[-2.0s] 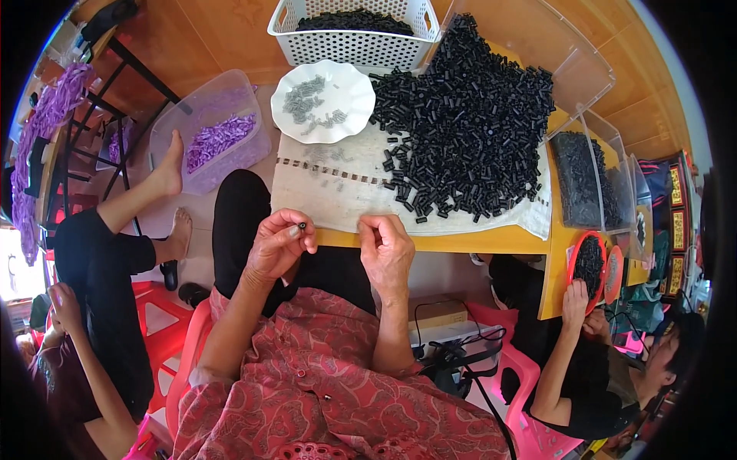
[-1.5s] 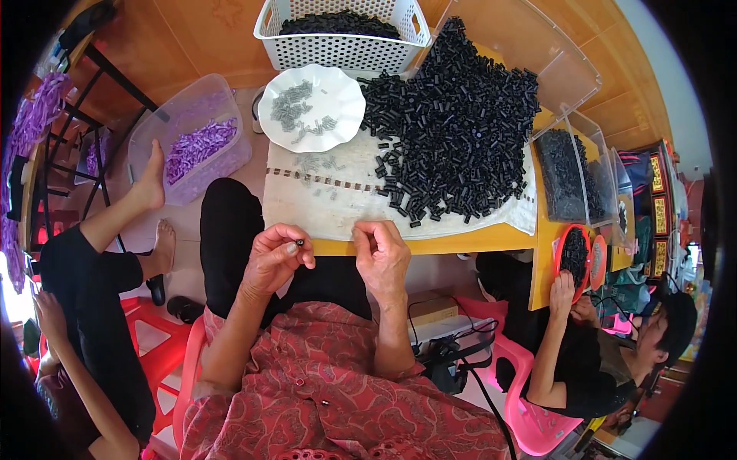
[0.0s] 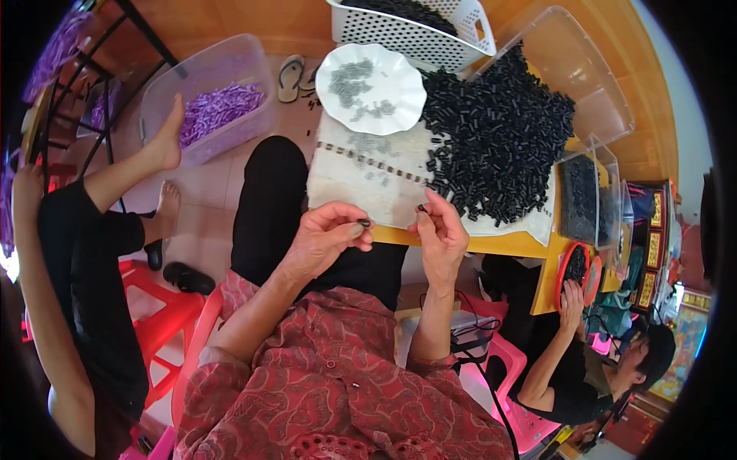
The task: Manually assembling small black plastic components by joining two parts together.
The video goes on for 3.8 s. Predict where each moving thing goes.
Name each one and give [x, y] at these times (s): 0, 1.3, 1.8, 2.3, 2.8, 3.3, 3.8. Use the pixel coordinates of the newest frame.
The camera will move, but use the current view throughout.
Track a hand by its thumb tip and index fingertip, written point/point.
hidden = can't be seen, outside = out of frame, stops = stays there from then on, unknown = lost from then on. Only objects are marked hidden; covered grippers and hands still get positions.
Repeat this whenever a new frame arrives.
small black plastic plunger: [421, 208] [373, 229] [370, 225] [365, 225] [371, 229] [377, 235] [376, 228]
left hand: [357, 226]/[363, 217] [342, 225]/[353, 213] [346, 216]/[357, 203] [350, 215]/[362, 201] [353, 218]/[366, 203] [364, 223]/[377, 207] [363, 220]/[375, 206]
right hand: [424, 215]/[429, 196] [377, 240]/[379, 228] [374, 233]/[379, 221] [367, 236]/[372, 226] [371, 240]/[376, 231] [376, 246]/[385, 238] [376, 239]/[382, 232]

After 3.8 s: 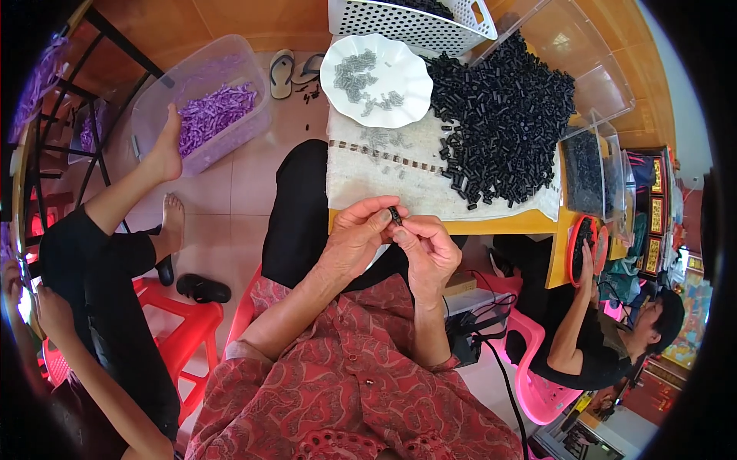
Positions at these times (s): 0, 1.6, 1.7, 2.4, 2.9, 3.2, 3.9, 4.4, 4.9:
black plastic barrel: [394, 213] [389, 210] [389, 209] [389, 211] [401, 209] [419, 213] [430, 217] [420, 219] [414, 225]
small black plastic plunger: [398, 222] [392, 216] [393, 215] [397, 221] [406, 219] [423, 223] [433, 223] [425, 225] hidden
left hand: [384, 215]/[395, 200] [379, 211]/[390, 200] [380, 211]/[390, 199] [377, 212]/[388, 197] [390, 210]/[401, 194] [408, 214]/[419, 198] [420, 219]/[432, 205] [409, 218]/[420, 204] [406, 221]/[417, 196]
right hand: [400, 232]/[405, 225] [393, 224]/[402, 220] [394, 224]/[403, 219] [395, 230]/[404, 224] [407, 231]/[413, 223] [422, 235]/[431, 226] [430, 234]/[441, 228] [423, 230]/[437, 222] [407, 238]/[424, 212]

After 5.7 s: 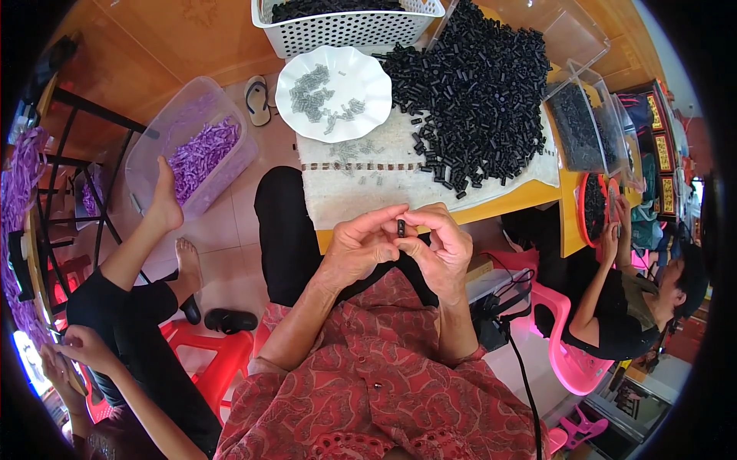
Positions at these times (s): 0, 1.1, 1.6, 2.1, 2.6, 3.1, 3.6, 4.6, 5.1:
black plastic barrel: hidden hidden hidden hidden hidden hidden [434, 183] [358, 194] [363, 201]
left hand: [396, 248]/[404, 210] [365, 184]/[369, 166] outside [369, 178]/[372, 171] [369, 180]/[370, 173] [367, 178]/[367, 175] [384, 196]/[386, 187] [348, 196]/[355, 183] [361, 211]/[364, 188]
right hand: [395, 243]/[409, 217] [400, 227]/[408, 200] [402, 222]/[403, 209] [409, 217]/[410, 211] [416, 216]/[422, 212] [448, 200]/[452, 195] [437, 190]/[444, 185] [387, 183]/[387, 176] [381, 184]/[384, 180]

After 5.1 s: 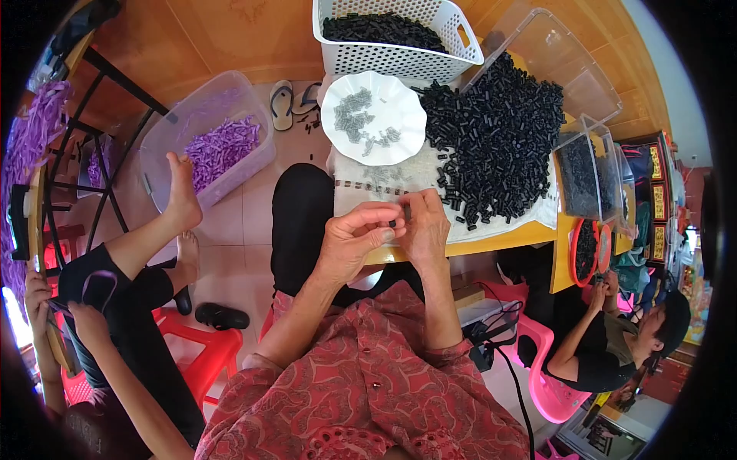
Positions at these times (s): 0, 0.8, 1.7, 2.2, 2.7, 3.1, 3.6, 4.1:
black plastic barrel: [391, 223] [379, 211] [390, 219] stops
left hand: [389, 232]/[394, 212] [370, 214]/[380, 201] [380, 222]/[388, 208] [381, 223]/[392, 215] [380, 225]/[388, 215] stops
right hand: [402, 209]/[406, 206] [411, 217]/[415, 212] [401, 226]/[405, 220] [397, 231]/[405, 233] [424, 247]/[423, 243] [408, 286]/[437, 265] [426, 244]/[432, 227] [409, 281]/[434, 257]

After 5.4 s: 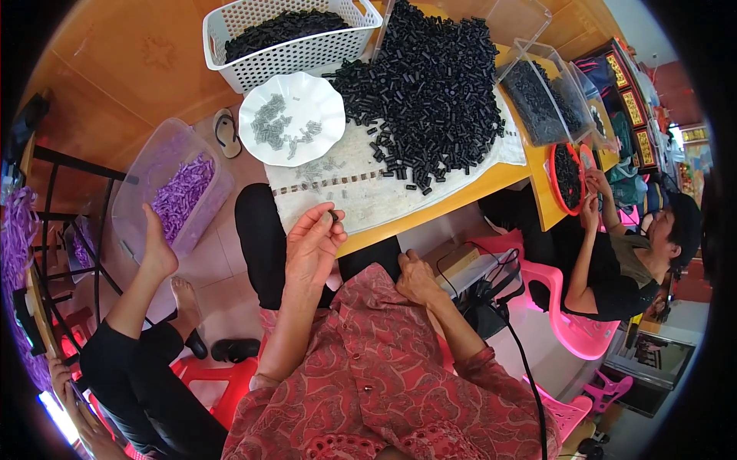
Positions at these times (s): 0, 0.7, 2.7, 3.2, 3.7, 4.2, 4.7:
right hand: [403, 274]/[403, 266] [372, 215]/[373, 199] [382, 257]/[394, 231] [413, 170]/[412, 163] [399, 148]/[394, 139] [396, 158]/[399, 153] [372, 216]/[373, 206]

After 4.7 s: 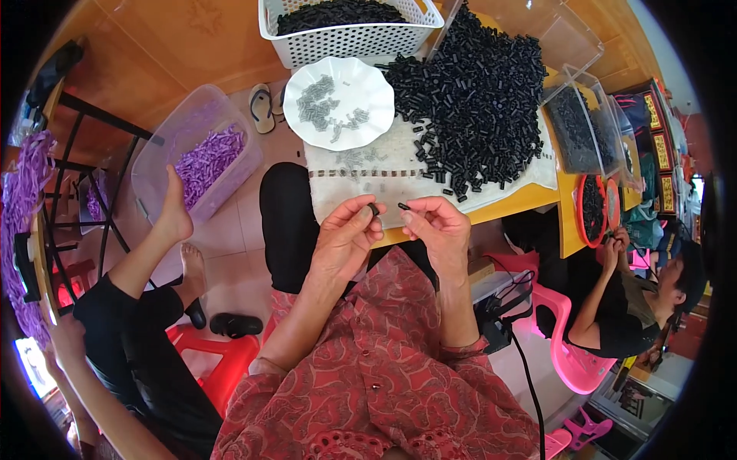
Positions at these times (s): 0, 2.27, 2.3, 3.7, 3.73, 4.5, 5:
black plastic barrel: [373, 209] [370, 213] [370, 213] [377, 221] stops
small black plastic plunger: [404, 207] [374, 219] [375, 219] [380, 229] [380, 229] hidden hidden
left hand: [364, 211]/[370, 197] [360, 213]/[365, 200] [360, 214]/[366, 201] [367, 218]/[376, 209] [367, 218]/[376, 209] [373, 232]/[379, 196] [377, 243]/[379, 205]
right hand: [407, 215]/[410, 204] [377, 228]/[383, 223] [378, 229]/[383, 223] [380, 232]/[393, 218] [380, 231]/[394, 216] [380, 233]/[392, 209] [378, 237]/[393, 220]

